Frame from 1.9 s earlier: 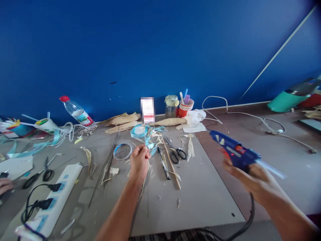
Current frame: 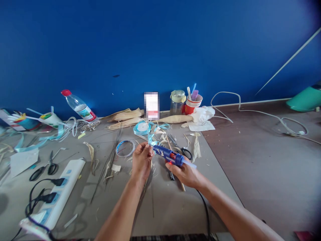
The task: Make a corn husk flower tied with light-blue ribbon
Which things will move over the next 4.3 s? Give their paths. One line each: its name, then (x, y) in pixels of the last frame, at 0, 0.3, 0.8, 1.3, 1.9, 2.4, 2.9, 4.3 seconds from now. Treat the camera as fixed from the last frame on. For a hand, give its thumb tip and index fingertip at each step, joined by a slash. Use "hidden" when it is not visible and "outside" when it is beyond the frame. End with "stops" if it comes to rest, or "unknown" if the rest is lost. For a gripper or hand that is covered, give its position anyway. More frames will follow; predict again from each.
blue hot glue gun: (170, 156) (181, 147) (191, 141) (196, 140) (204, 154) stops
thin wire stem: (152, 185) (153, 185) (155, 185) (155, 185) (157, 189) (157, 189) (158, 190) (165, 188)
light-blue ribbon strip: (152, 138) (153, 139) (155, 141) (155, 141) (155, 142) (156, 142) (156, 141) (160, 140)
left hand: (152, 144)/(149, 145) (152, 144)/(149, 145) (154, 147)/(151, 148) (152, 146)/(151, 145) (154, 152)/(152, 149) (159, 151)/(156, 149) (158, 152)/(156, 148) (164, 148)/(160, 151)
right hand: (168, 164)/(169, 165) (176, 155)/(173, 155) (186, 147)/(183, 147) (189, 143)/(187, 144) (204, 161)/(207, 157) (183, 153)/(179, 146) (161, 151)/(159, 153) (164, 150)/(163, 151)

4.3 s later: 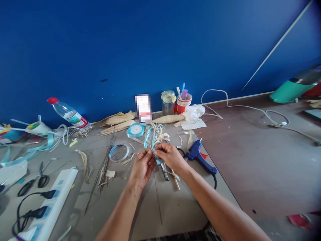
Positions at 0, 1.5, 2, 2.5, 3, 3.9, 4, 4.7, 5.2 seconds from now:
thin wire stem: (157, 190) (147, 183) (146, 185) (145, 189) (144, 190) (141, 191) (141, 191) (141, 192) (139, 196)
light-blue ribbon strip: (150, 142) (139, 145) (136, 144) (137, 146) (139, 152) (137, 156) (137, 156) hidden hidden
corn husk flower: (161, 135) (161, 135) (155, 138) (157, 124) (137, 136) (133, 144) (133, 144) (131, 145) (129, 146)
left hand: (154, 150)/(152, 154) (134, 148)/(131, 147) (132, 147)/(130, 148) (133, 148)/(133, 148) (135, 149)/(135, 150) (134, 150)/(133, 151) (134, 150)/(133, 151) (137, 150)/(135, 154) (137, 150)/(135, 155)
right hand: (155, 152)/(155, 152) (166, 151)/(164, 153) (158, 145)/(159, 143) (154, 129)/(156, 130) (133, 141)/(137, 146) (132, 144)/(135, 149) (133, 144)/(135, 149) (133, 145)/(134, 148) (133, 146)/(134, 148)

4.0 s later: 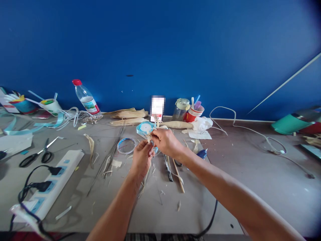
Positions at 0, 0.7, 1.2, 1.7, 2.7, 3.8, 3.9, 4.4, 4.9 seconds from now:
thin wire stem: (157, 181) (157, 182) (153, 185) (152, 187) (154, 181) (152, 185) (153, 185) (160, 184) (158, 185)
light-blue ribbon strip: (155, 149) hidden hidden (154, 145) (156, 135) (163, 142) stops
corn husk flower: (150, 137) (147, 139) (145, 139) (144, 141) (152, 140) (149, 142) (148, 141) (149, 140) (146, 142)
left hand: (155, 143)/(152, 144) (156, 144)/(153, 147) (155, 143)/(152, 148) (151, 143)/(152, 145) (152, 145)/(152, 150) (157, 144)/(156, 148) (158, 143)/(156, 147) (161, 141)/(157, 145) (157, 142)/(155, 145)
right hand: (152, 137)/(153, 142) (151, 139)/(151, 142) (151, 140)/(150, 142) (159, 151)/(156, 154) (155, 147)/(160, 148) (180, 137)/(181, 132) (182, 135)/(182, 130) (177, 127)/(172, 124) (175, 123)/(175, 115)

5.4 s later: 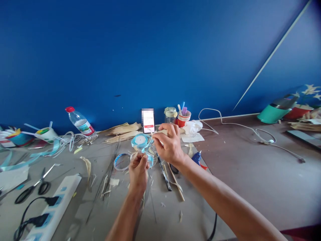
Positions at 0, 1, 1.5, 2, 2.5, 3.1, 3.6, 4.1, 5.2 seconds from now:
thin wire stem: (151, 197) (153, 196) (155, 196) (151, 194) (150, 193) (149, 195) (150, 196) (148, 195) (142, 202)
light-blue ribbon strip: (149, 156) (149, 155) (151, 156) (151, 163) (150, 157) (157, 158) (156, 168) stops
corn husk flower: (138, 155) (138, 154) (139, 155) (136, 154) (135, 156) (136, 155) (139, 154) (140, 153) (144, 153)
left hand: (148, 155)/(145, 159) (147, 155)/(144, 159) (147, 155)/(144, 158) (146, 154)/(142, 157) (145, 155)/(142, 157) (144, 155)/(143, 158) (147, 157)/(147, 159) (148, 158)/(149, 158) (150, 161)/(149, 162)
right hand: (156, 138)/(153, 139) (166, 144)/(166, 133) (157, 162)/(154, 154) (153, 165)/(156, 169) (156, 159)/(155, 165) (156, 158)/(154, 152) (147, 156)/(148, 160) (149, 155)/(151, 159) (149, 153)/(147, 155)

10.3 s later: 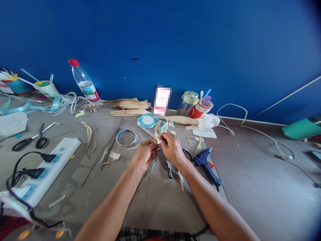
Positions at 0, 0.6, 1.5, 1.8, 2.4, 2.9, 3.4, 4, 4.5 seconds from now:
thin wire stem: (148, 183) (149, 181) (144, 182) (145, 181) (151, 174) (151, 174) (148, 179) stops
corn husk flower: (159, 137) (159, 136) (157, 139) (166, 131) (162, 134) (162, 135) (161, 135) stops
right hand: (162, 139)/(159, 141) (160, 139)/(158, 139) (159, 140)/(156, 139) (162, 134)/(163, 135) (159, 137)/(160, 138) (160, 137)/(161, 139) stops

